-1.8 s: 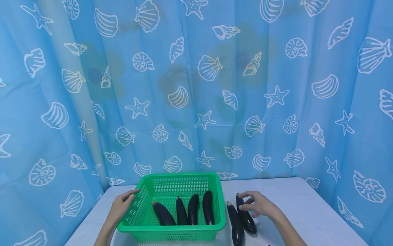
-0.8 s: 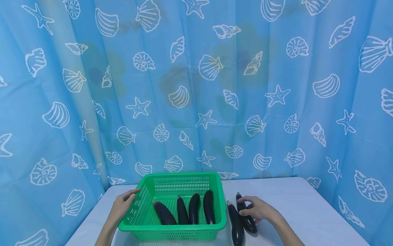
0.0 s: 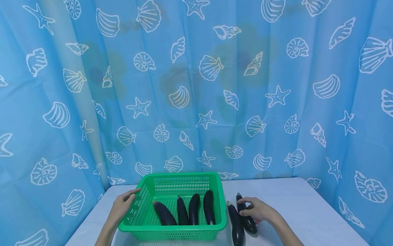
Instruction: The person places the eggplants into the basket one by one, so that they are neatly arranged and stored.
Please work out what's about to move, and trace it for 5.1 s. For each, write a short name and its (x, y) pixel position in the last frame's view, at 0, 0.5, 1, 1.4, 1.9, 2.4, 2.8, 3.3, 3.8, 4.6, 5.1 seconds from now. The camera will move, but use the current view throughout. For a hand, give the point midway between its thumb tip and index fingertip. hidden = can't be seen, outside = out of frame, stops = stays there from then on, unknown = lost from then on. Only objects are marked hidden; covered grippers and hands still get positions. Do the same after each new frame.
dark purple eggplant: (246, 215) (246, 215) (246, 215) (246, 214) (246, 211) (245, 208) (244, 207) (242, 202) (238, 196) (230, 191) (221, 192)
right hand: (240, 204) (240, 203) (240, 204) (241, 202) (240, 200) (239, 198) (239, 196) (237, 192) (233, 186) (225, 182) (217, 183)

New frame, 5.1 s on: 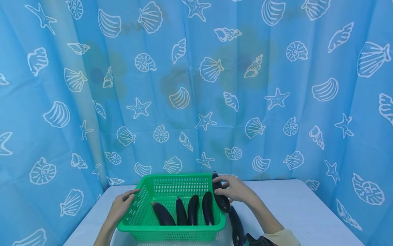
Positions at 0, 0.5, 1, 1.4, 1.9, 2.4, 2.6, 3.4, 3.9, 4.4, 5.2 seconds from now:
dark purple eggplant: (220, 193) (214, 196) (206, 199) (202, 203) (198, 206) (194, 209) (193, 210) (190, 211) stops
right hand: (217, 184) (210, 186) (202, 190) (197, 194) (194, 199) (190, 201) (189, 202) stops

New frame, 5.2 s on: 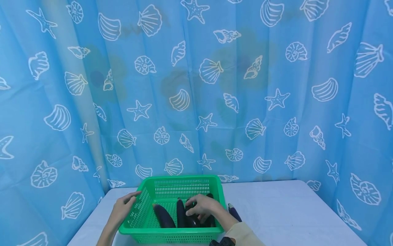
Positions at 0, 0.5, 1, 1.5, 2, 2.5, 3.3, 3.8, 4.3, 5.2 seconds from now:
dark purple eggplant: (236, 219) (236, 219) (236, 219) (236, 219) (236, 219) (236, 219) (236, 219) (236, 219) (236, 219) (240, 230)
right hand: (189, 206) (191, 207) (193, 201) (200, 194) (205, 192) (213, 192) (225, 195) (230, 198) (233, 202) (232, 209)

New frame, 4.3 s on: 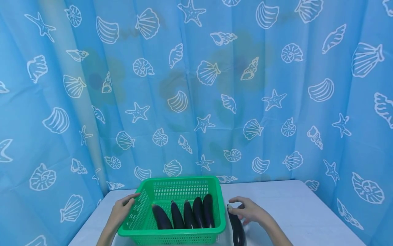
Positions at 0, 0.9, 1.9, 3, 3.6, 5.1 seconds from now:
dark purple eggplant: (237, 228) (236, 228) (236, 228) (237, 227) (238, 223) (226, 201)
right hand: (231, 202) (231, 210) (231, 210) (232, 210) (234, 205) (221, 183)

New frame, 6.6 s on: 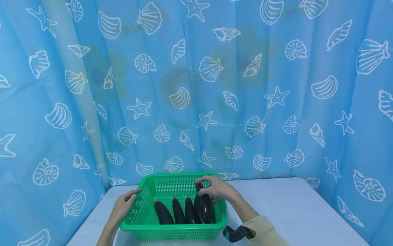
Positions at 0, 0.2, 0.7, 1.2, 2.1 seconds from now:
dark purple eggplant: (204, 202) (201, 204) (194, 210) (193, 211) (190, 214)
right hand: (200, 185) (198, 188) (196, 198) (195, 201) (195, 203)

